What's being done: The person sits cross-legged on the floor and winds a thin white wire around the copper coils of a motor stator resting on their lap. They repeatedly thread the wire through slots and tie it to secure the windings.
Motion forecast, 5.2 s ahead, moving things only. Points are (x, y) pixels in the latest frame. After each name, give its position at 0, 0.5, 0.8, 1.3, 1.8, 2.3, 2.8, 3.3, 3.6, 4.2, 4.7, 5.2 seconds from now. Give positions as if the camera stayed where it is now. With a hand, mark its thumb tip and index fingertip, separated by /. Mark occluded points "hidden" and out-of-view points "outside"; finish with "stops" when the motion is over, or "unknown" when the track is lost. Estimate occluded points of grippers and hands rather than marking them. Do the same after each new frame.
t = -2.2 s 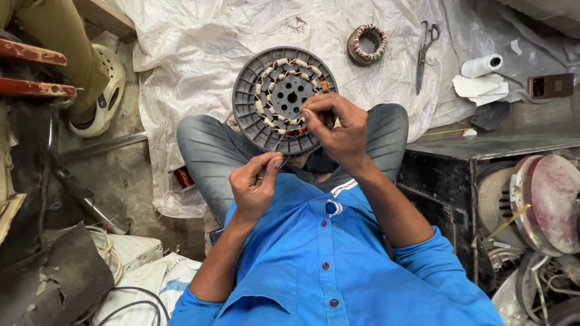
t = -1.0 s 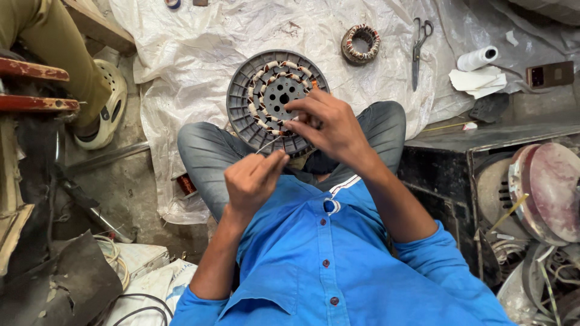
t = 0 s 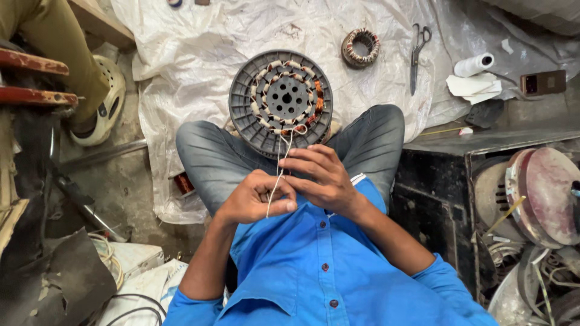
thin white binding thread: (280, 172) (313, 152) (306, 147) (288, 164) (297, 118) (294, 110) (291, 101) (293, 136) (333, 164) (291, 151) (288, 165) (286, 163)
left hand: (293, 206)/(290, 204) (252, 161)/(268, 179) (271, 165)/(290, 175) (263, 144)/(281, 155) (268, 99)/(275, 68) (278, 138)/(280, 126) (280, 136)/(283, 126) (281, 140)/(285, 128) (277, 138)/(282, 127) (282, 137)/(282, 127) stops
right hand: (293, 182)/(289, 175) (432, 172)/(423, 163) (353, 162)/(360, 145) (295, 156)/(285, 146) (297, 152)/(295, 147) (293, 138)/(296, 136) (282, 116)/(288, 114) (331, 147)/(332, 147) (388, 188)/(396, 189) (289, 174)/(286, 166) (295, 202)/(282, 188) (289, 201)/(278, 189)

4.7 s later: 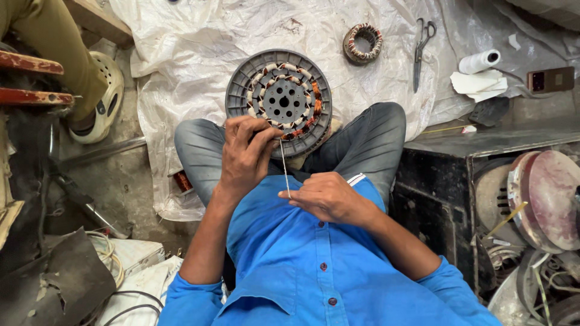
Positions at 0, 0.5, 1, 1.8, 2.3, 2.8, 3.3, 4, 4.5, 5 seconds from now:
thin white binding thread: (285, 169) (283, 168) (284, 170) (323, 175) (399, 153) (297, 160) (300, 176) (278, 151) (276, 151) (270, 146)
left hand: (278, 140)/(278, 133) (280, 142)/(280, 132) (280, 141)/(280, 132) (311, 193)/(305, 187) (303, 184)/(302, 180) (292, 169)/(289, 146) (291, 166)/(293, 164) (279, 163)/(281, 161) (272, 166)/(275, 164) (269, 159)/(263, 151)
right hand: (292, 206)/(279, 193) (285, 205)/(275, 193) (290, 210)/(276, 200) (345, 163)/(336, 153) (565, 99)/(568, 89) (329, 162)/(322, 154) (319, 168)/(321, 157) (303, 127)/(308, 126) (299, 122)/(302, 120) (289, 123)/(290, 116)

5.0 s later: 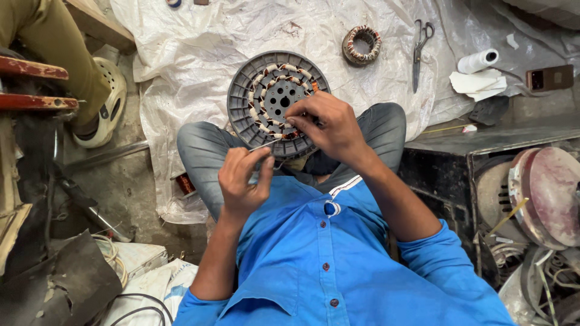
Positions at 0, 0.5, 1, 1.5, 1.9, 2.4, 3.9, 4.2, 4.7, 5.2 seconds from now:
thin white binding thread: (272, 145) (280, 146) (286, 174) (298, 161) (296, 163) (291, 151) (289, 104) (283, 104) (286, 106) (290, 175)
left hand: (271, 158)/(265, 151) (289, 159)/(287, 153) (300, 174)/(303, 173) (297, 192)/(302, 186) (294, 192)/(298, 187) (275, 170)/(287, 183) (280, 138)/(282, 127) stops
right hand: (291, 122)/(291, 115) (293, 128)/(290, 111) (311, 237)/(285, 237) (299, 177)/(298, 159) (294, 190)/(298, 181) (376, 171)/(368, 153) (294, 137)/(295, 132) (290, 122)/(293, 120) (299, 119)/(313, 119) (301, 197)/(305, 190)

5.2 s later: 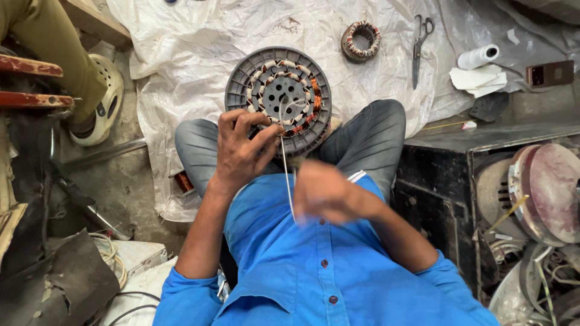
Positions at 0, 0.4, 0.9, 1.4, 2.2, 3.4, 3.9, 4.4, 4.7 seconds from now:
thin white binding thread: (287, 177) (328, 212) (302, 168) (288, 173) (298, 177) (302, 171) (303, 164) (296, 169) (284, 157)
left hand: (280, 138)/(279, 129) (279, 139)/(279, 128) (276, 137)/(279, 128) (273, 134)/(274, 123) (291, 165)/(294, 154) (294, 164)/(298, 152) (297, 170)/(296, 170) (301, 175)/(295, 177) (290, 176)/(289, 179)
right hand: (299, 199)/(303, 192) (292, 161)/(302, 143) (304, 177)/(302, 177) (296, 185)/(286, 187) (304, 187)/(296, 186) (331, 173)/(342, 184) (326, 157)/(332, 168) (311, 169)/(311, 159) (316, 157)/(316, 151)

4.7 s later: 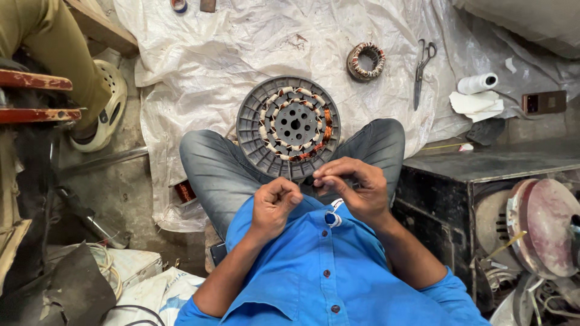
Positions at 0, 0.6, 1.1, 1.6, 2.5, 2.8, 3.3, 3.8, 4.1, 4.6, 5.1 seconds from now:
thin white binding thread: (295, 177) (290, 175) (288, 170) (291, 164) (294, 158) (302, 183) (297, 172) (288, 181) (284, 178) (291, 162) (291, 163)
left hand: (299, 196)/(298, 198) (286, 193)/(287, 196) (289, 187)/(288, 190) (289, 165)/(282, 157) (292, 159)/(289, 155) (291, 182)/(290, 179) (313, 208)/(314, 193) (281, 211)/(284, 205) (269, 197)/(279, 203) (290, 171)/(301, 179) (286, 136)/(295, 135)
right hand: (328, 180)/(328, 175) (319, 143)/(323, 141) (317, 141)/(318, 141) (312, 149)/(316, 147) (308, 134)/(309, 129) (316, 167)/(311, 150) (306, 206)/(289, 196) (297, 199)/(293, 187) (324, 197)/(326, 192) (317, 186)/(317, 168) (300, 164)/(303, 158)

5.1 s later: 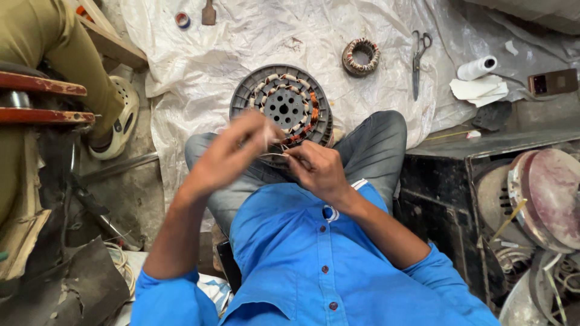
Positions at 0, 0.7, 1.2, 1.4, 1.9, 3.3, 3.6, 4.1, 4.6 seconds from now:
thin white binding thread: (275, 154) (278, 118) (276, 118) (278, 118) (364, 148) (305, 145) (290, 135) (290, 135) (294, 143)
left hand: (264, 126)/(274, 125) (278, 149)/(273, 138) (277, 148)/(276, 138) (275, 152)/(280, 141) (279, 152)/(275, 139) (277, 147)/(274, 136) (295, 164)/(292, 153) (318, 179)/(322, 169) (303, 172)/(298, 164)
right hand: (286, 156)/(288, 150) (285, 139)/(287, 134) (284, 134)/(288, 133) (282, 135)/(285, 132) (468, 135)/(462, 136) (362, 150)/(348, 135) (359, 150)/(331, 127) (376, 174)/(309, 135) (315, 178)/(309, 164)

